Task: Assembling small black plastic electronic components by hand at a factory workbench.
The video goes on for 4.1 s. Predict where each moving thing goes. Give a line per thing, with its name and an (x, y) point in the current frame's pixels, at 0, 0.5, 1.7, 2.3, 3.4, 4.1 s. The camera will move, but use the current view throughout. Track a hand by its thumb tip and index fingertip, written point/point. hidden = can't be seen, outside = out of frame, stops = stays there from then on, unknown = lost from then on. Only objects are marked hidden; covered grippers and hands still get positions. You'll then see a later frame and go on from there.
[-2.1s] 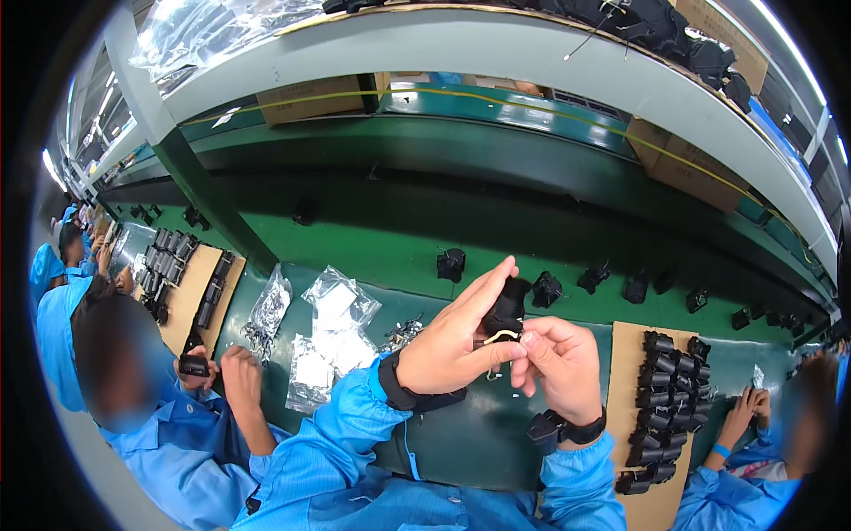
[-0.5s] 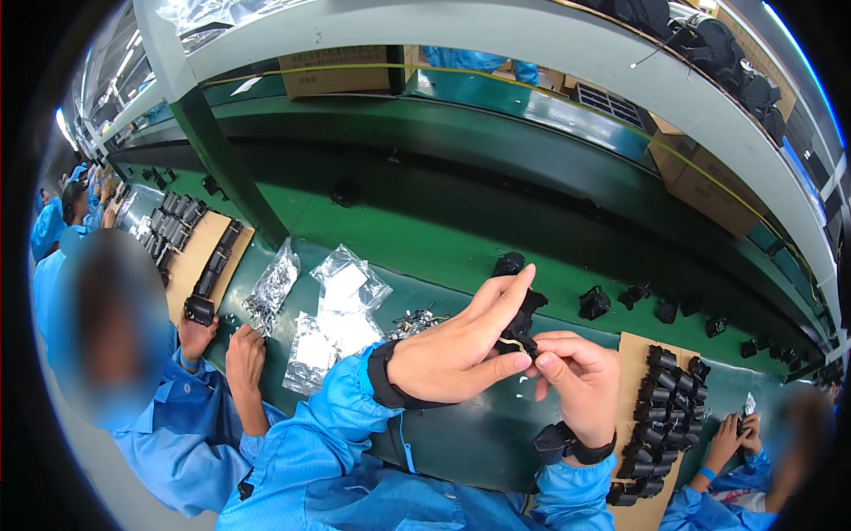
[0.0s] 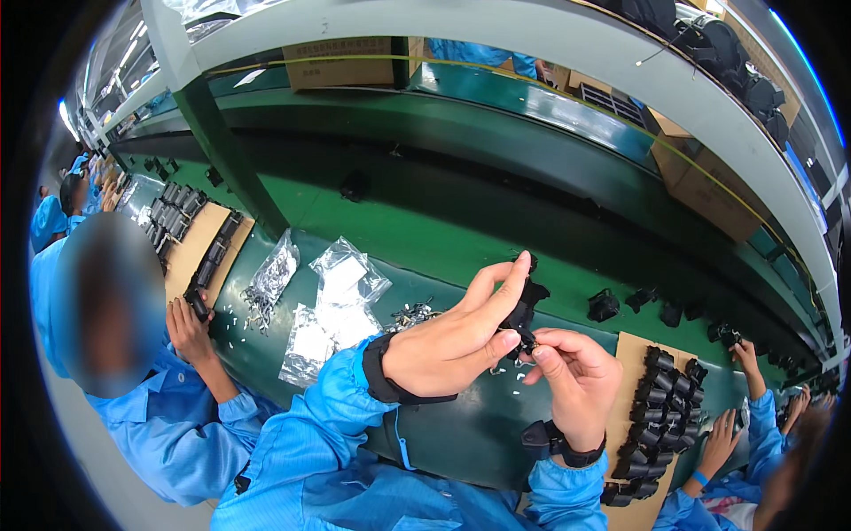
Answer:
black plastic housing: (524, 312) (529, 294) (545, 338) (545, 291) (551, 323) (557, 322)
left hand: (516, 339)/(523, 253) (520, 337)/(526, 252) (525, 337)/(549, 293) (508, 328)/(550, 323) (524, 357)/(544, 345) (528, 352)/(541, 342)
right hand: (537, 351)/(536, 335) (533, 342)/(528, 329) (565, 339)/(569, 326) (564, 336)/(562, 324) (574, 344)/(589, 331) (570, 350)/(586, 330)

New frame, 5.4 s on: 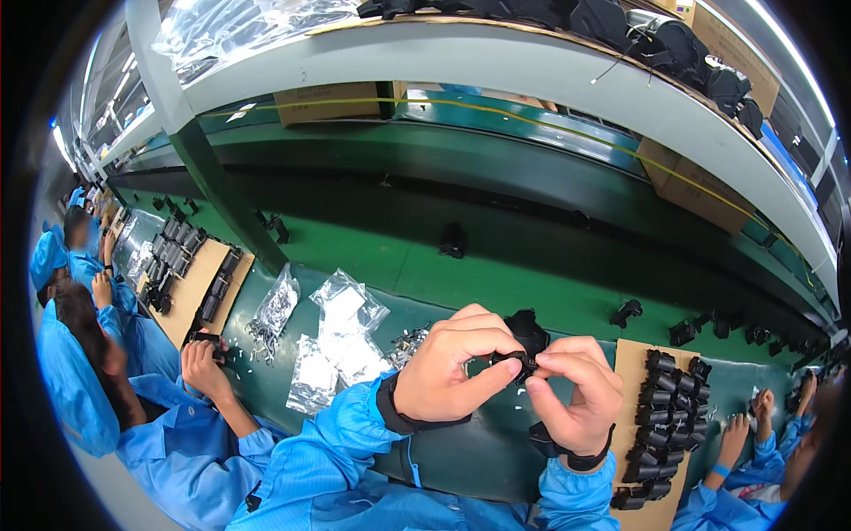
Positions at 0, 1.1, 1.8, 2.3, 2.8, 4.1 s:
black plastic housing: (523, 339) (519, 310) (518, 339) (465, 285) (416, 252) (463, 268)
left hand: (513, 371)/(518, 362) (501, 369)/(527, 341) (507, 396)/(528, 365) (480, 356)/(484, 310) (429, 318)/(424, 274) (470, 332)/(474, 286)
right hand: (526, 382)/(537, 358) (537, 380)/(556, 353) (538, 383)/(554, 368) (619, 346)/(628, 328) (530, 359)/(529, 343) (478, 394)/(478, 388)

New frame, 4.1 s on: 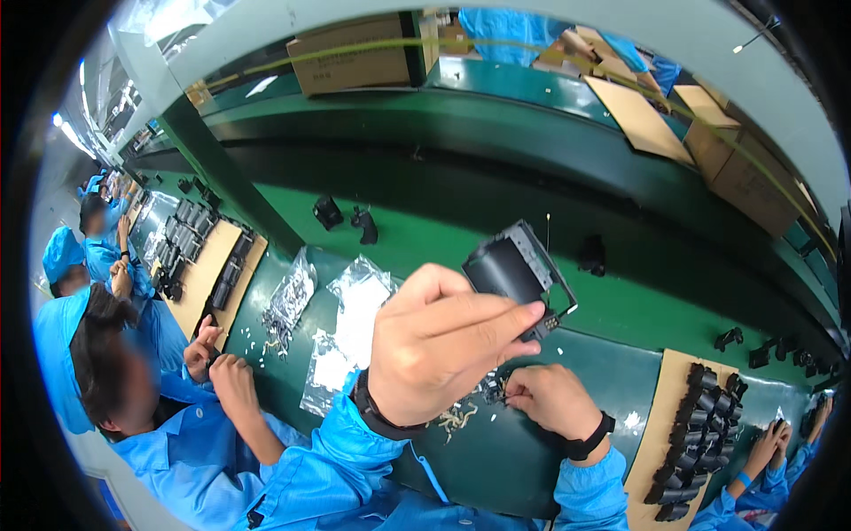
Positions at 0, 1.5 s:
black plastic housing: (516, 275) (534, 276)
small connector board with yellowish wire: (500, 393) (602, 422)
left hand: (519, 355)/(532, 305) (536, 342)/(551, 302)
right hand: (512, 401)/(513, 394) (608, 429)/(631, 403)

